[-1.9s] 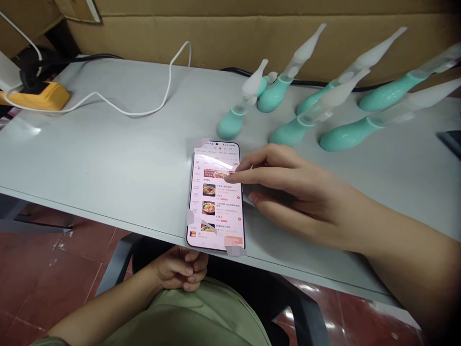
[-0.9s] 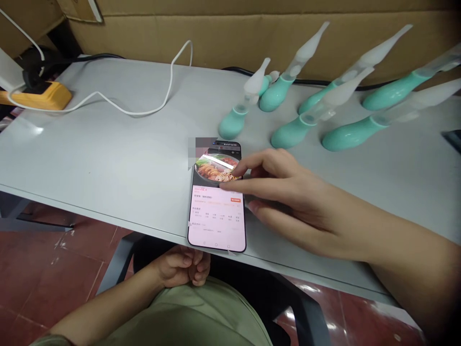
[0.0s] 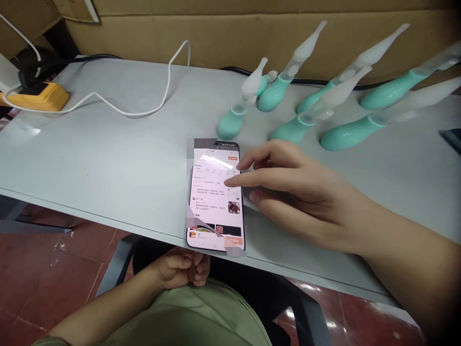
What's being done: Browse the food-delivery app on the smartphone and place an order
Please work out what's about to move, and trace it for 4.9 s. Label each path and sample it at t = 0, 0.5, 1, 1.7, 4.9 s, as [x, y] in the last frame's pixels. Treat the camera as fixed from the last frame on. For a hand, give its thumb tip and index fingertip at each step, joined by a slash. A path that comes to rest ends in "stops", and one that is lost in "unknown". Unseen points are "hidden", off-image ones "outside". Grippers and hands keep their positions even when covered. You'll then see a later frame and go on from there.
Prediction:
left hand: [190, 265]/[189, 265] [192, 264]/[188, 265] [195, 256]/[187, 276] [194, 265]/[198, 270] [207, 272]/[211, 278]
right hand: [257, 192]/[226, 189] [254, 190]/[220, 178] [256, 189]/[221, 183] [256, 249]/[204, 251] [301, 196]/[275, 215]

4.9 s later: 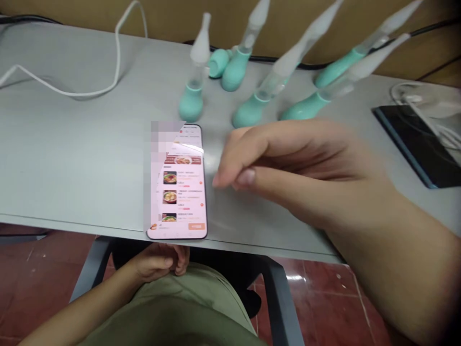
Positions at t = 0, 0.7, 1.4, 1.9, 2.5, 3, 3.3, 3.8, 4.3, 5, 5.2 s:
left hand: [175, 259]/[182, 263] [164, 261]/[169, 268] [165, 261]/[156, 272] [166, 259]/[158, 270] [167, 259]/[169, 272] [166, 259]/[171, 266] [166, 259]/[171, 265] [166, 257]/[172, 263] [165, 255]/[172, 263] stops
right hand: [236, 171]/[215, 194] [206, 177]/[173, 177] [202, 190]/[168, 192] [204, 186]/[168, 184] [206, 180]/[172, 174] [205, 184]/[171, 183] [205, 185]/[169, 184] [208, 215]/[154, 226] [210, 179]/[185, 190] [210, 226]/[162, 235] [210, 225]/[158, 232]

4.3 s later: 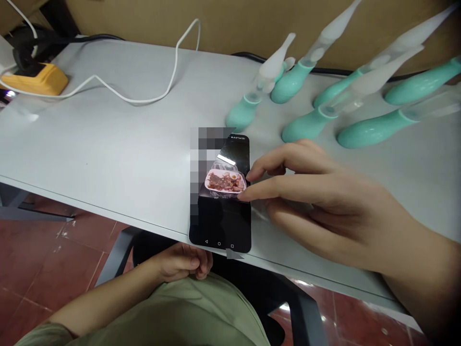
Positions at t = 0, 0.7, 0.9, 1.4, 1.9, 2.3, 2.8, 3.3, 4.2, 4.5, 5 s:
left hand: [197, 263]/[200, 272] [197, 260]/[200, 269] [197, 259]/[201, 270] [198, 260]/[202, 269] [199, 262]/[191, 268] [198, 262]/[192, 265] [194, 266]/[185, 256] [194, 272]/[180, 257] [164, 296]/[174, 273] [188, 290]/[182, 271] [189, 272]/[184, 263]
right hand: [271, 196]/[244, 203] [269, 246]/[218, 246] [269, 245]/[215, 242] [272, 238]/[217, 235] [271, 221]/[226, 229] [276, 219]/[227, 219] [264, 194]/[233, 194] [267, 191]/[237, 189] [267, 192]/[240, 193] [270, 193]/[242, 194] [267, 197]/[241, 209]

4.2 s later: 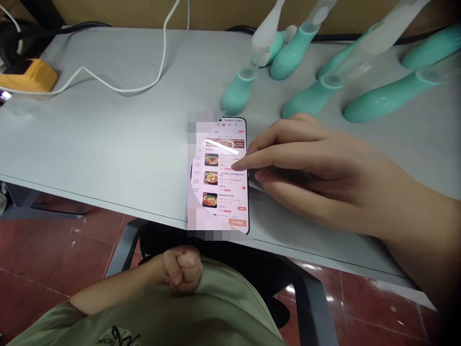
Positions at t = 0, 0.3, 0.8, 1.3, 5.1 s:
left hand: [169, 280]/[179, 260] [192, 275]/[187, 258] [193, 258]/[189, 251] [200, 256]/[190, 253] [175, 251]/[173, 253]
right hand: [263, 172]/[235, 175] [266, 172]/[236, 175] [264, 177]/[238, 192] [271, 167]/[239, 177] [258, 185]/[239, 187]

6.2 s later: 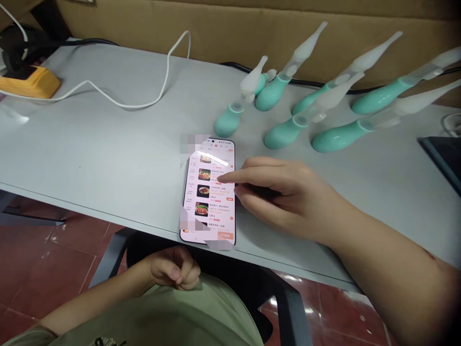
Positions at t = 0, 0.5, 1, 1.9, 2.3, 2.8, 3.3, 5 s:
left hand: [176, 276]/[171, 280] [179, 280]/[180, 280] [180, 287]/[179, 275] [180, 288]/[178, 276] [180, 289]/[179, 275] [180, 289]/[179, 276] [181, 291]/[179, 279] [150, 261]/[142, 270]
right hand: [237, 186]/[216, 186] [241, 189]/[219, 190] [243, 186]/[220, 188] [243, 186]/[219, 180] [243, 184]/[219, 181] [245, 185]/[218, 184] [245, 187]/[219, 186] [260, 184]/[236, 188]

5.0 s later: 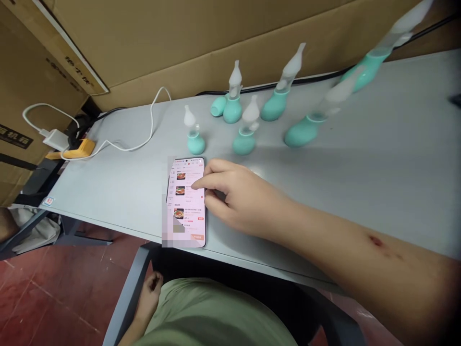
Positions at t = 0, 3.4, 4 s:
left hand: [166, 271]/[161, 281] [167, 290]/[167, 299] [212, 266]/[219, 266]

